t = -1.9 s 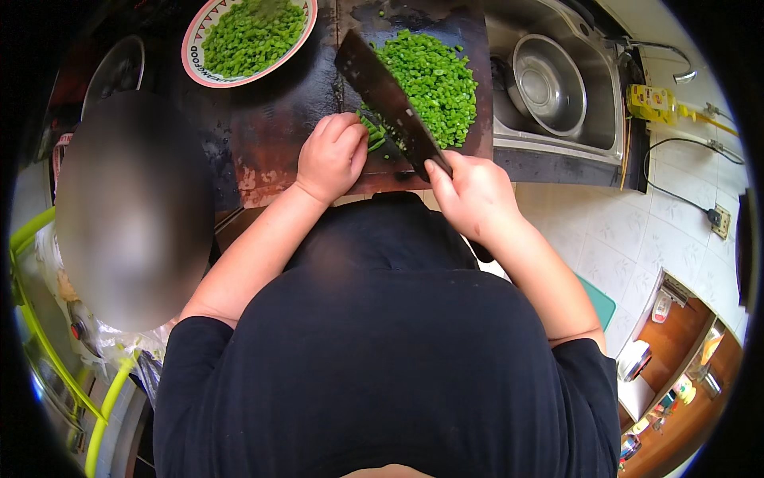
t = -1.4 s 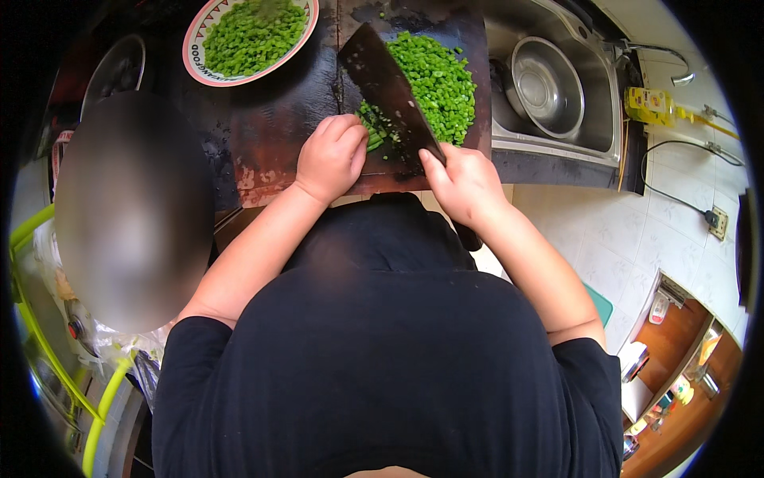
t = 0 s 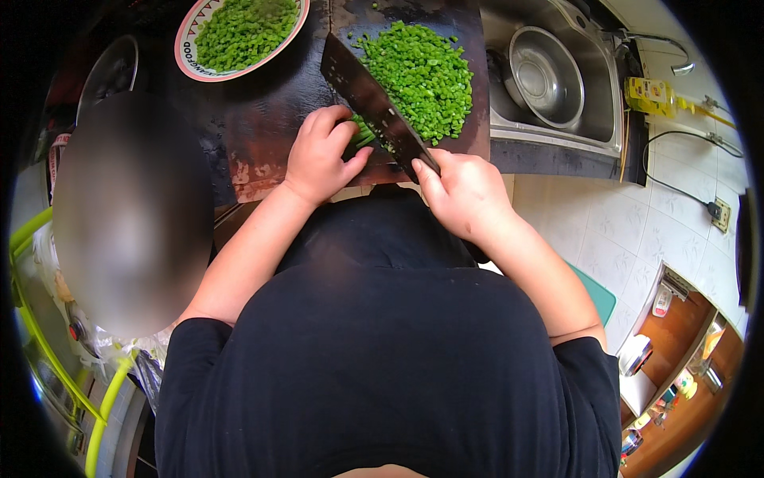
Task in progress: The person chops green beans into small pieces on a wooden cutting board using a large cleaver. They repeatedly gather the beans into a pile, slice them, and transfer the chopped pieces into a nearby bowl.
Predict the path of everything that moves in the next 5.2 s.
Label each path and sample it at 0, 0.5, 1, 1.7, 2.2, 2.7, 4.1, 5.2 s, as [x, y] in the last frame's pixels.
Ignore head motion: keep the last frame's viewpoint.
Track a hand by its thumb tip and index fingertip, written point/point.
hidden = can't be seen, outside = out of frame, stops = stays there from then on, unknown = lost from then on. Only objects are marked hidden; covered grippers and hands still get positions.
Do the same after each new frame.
large dark cleaver: [375, 103] [381, 93] [355, 100] [366, 98] [352, 100] [348, 106] [360, 106] [431, 75]
left hand: [360, 145]/[355, 128] [359, 145]/[355, 133] [357, 147]/[355, 134] [354, 148]/[353, 139] [353, 147]/[353, 139] [350, 146]/[349, 140] [340, 149]/[340, 141] [365, 138]/[358, 125]
right hand: [418, 164]/[424, 164] [417, 151]/[424, 155] [400, 153]/[408, 159] [406, 156]/[414, 158] [395, 154]/[408, 161] [393, 161]/[407, 167] [403, 162]/[413, 166] [464, 138]/[468, 141]

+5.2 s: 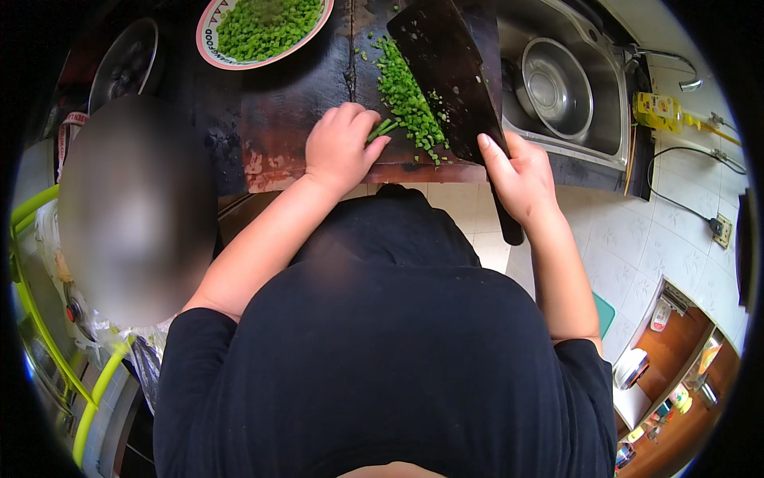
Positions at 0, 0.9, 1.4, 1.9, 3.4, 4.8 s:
large dark cleaver: [448, 78] [405, 99] [391, 102] [399, 94] [388, 101] [398, 101]
left hand: [379, 136]/[373, 123] [370, 147]/[379, 137] [371, 147]/[380, 137] [370, 147]/[380, 139] [370, 147]/[376, 138] [341, 142]/[341, 134]
right hand: [477, 140]/[480, 144] [447, 158]/[450, 157] [436, 159]/[441, 158] [440, 157]/[447, 158] [432, 164]/[440, 165] [438, 163]/[446, 164]

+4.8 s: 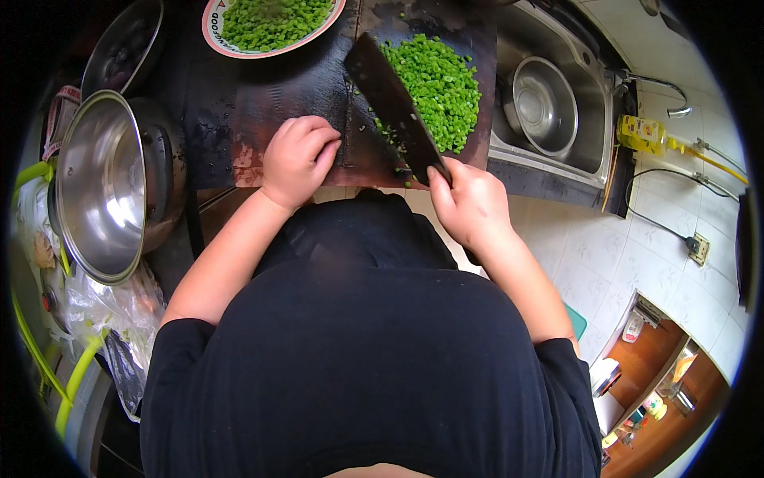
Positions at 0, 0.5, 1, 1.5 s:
large dark cleaver: [395, 108] [412, 88] [393, 90] [386, 89]
left hand: [334, 143]/[335, 135] [365, 136]/[365, 128] [352, 127]/[351, 116] [350, 113]/[351, 108]
right hand: [429, 171]/[435, 172] [444, 148]/[450, 156] [425, 151]/[435, 155] [415, 151]/[426, 156]

